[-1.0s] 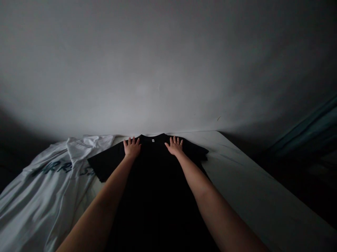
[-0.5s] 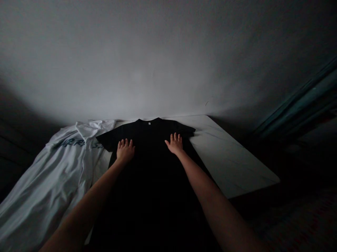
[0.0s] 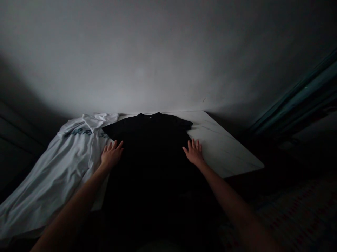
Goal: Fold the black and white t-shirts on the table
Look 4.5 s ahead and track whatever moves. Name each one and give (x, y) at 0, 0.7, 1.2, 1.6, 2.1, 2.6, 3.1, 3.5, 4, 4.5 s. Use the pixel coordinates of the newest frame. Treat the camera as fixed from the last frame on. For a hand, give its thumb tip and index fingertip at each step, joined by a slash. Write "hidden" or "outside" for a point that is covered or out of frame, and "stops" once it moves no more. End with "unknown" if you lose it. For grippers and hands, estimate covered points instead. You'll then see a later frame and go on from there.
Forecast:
black t-shirt: (152, 165) (153, 161) (155, 164) (153, 158) (153, 151) (152, 150) (152, 149) (152, 146) (154, 146) (153, 156)
left hand: (121, 150)/(121, 143) (114, 156)/(114, 154) (117, 169)/(122, 159) (146, 199)/(157, 178) unknown
right hand: (183, 147)/(188, 141) (193, 157)/(196, 152) (199, 161)/(197, 158) (167, 191)/(155, 182) (156, 148)/(151, 146) (162, 120)/(163, 116) (160, 115)/(162, 113) (151, 119)/(149, 119) (147, 119)/(146, 116) (163, 127)/(167, 122)

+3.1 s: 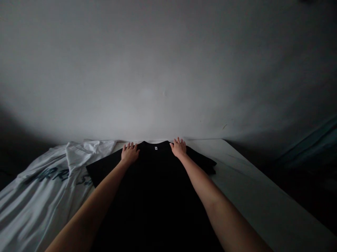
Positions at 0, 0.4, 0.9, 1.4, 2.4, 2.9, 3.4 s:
black t-shirt: (156, 197) (157, 193) (159, 193) (158, 217) outside (153, 234) (157, 209)
left hand: (140, 150)/(139, 144) (154, 157)/(156, 150) (156, 157)/(154, 148) (141, 160)/(138, 152) outside/(131, 242) outside/(95, 241) (98, 170)/(92, 166)
right hand: (170, 145)/(172, 141) (158, 149)/(155, 148) (152, 148)/(151, 144) (173, 165)/(178, 156) outside/(195, 224) (185, 228)/(181, 210) (124, 160)/(121, 160)

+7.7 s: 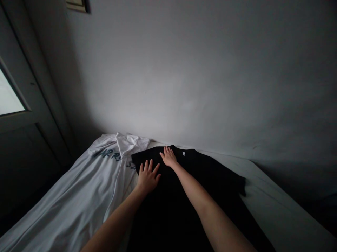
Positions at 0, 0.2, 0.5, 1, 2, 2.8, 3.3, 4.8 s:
black t-shirt: (184, 200) (184, 201) (183, 205) (196, 223) (205, 232) (199, 226) (195, 205) (198, 209)
left hand: (160, 174)/(159, 163) (159, 173)/(159, 163) (153, 181)/(151, 169) (145, 202)/(138, 197) (176, 223)/(178, 210) (171, 164)/(172, 161) (172, 145)/(171, 145) (173, 150)/(173, 148)
right hand: (161, 151)/(165, 146) (162, 150)/(166, 145) (154, 150)/(151, 144) (144, 155)/(139, 155) (192, 157)/(187, 156) (186, 158)/(190, 156) (194, 163)/(193, 155) (194, 170)/(193, 167)

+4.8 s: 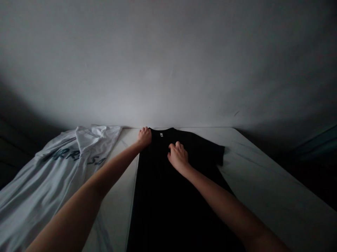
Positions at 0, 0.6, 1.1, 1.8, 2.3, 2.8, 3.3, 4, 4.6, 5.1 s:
black t-shirt: (176, 189) (176, 194) (177, 205) (174, 190) (178, 198) (187, 205) (195, 232) outside outside (182, 203)
left hand: (149, 135)/(150, 132) (154, 138)/(153, 132) (152, 151)/(153, 144) (154, 140)/(152, 134) (155, 141)/(154, 134) (158, 162)/(160, 154) outside/(141, 249) outside outside (156, 145)/(157, 138)
right hand: (170, 151)/(169, 149) (155, 151)/(165, 139) (156, 159)/(157, 156) (175, 145)/(176, 145) (154, 149)/(157, 140) (164, 185)/(164, 167) outside outside outside (136, 217)/(145, 182)

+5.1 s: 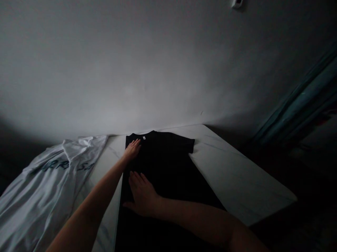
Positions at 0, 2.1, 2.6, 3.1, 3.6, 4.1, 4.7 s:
black t-shirt: (163, 189) (158, 186) (160, 191) (152, 189) (154, 183) (154, 181) (150, 177)
left hand: (139, 147)/(141, 142) (154, 140)/(153, 139) (153, 138)/(154, 138) unknown
right hand: (123, 203)/(131, 177) (173, 164)/(176, 156) (193, 170)/(187, 169) (163, 161)/(160, 159) (168, 155)/(168, 152) (168, 152)/(169, 149) (158, 133)/(160, 132)

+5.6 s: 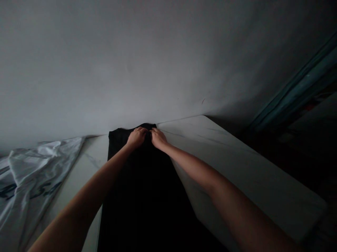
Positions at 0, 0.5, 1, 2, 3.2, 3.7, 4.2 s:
black t-shirt: (143, 193) (148, 205) (144, 203) (143, 198) (143, 198) (145, 188) (145, 183)
left hand: (143, 134)/(145, 133) (142, 140)/(138, 135) unknown
right hand: (153, 134)/(150, 131) (153, 171)/(152, 159) (142, 158)/(143, 153) (149, 147)/(148, 146) (142, 161)/(137, 158) (151, 130)/(147, 130) unknown

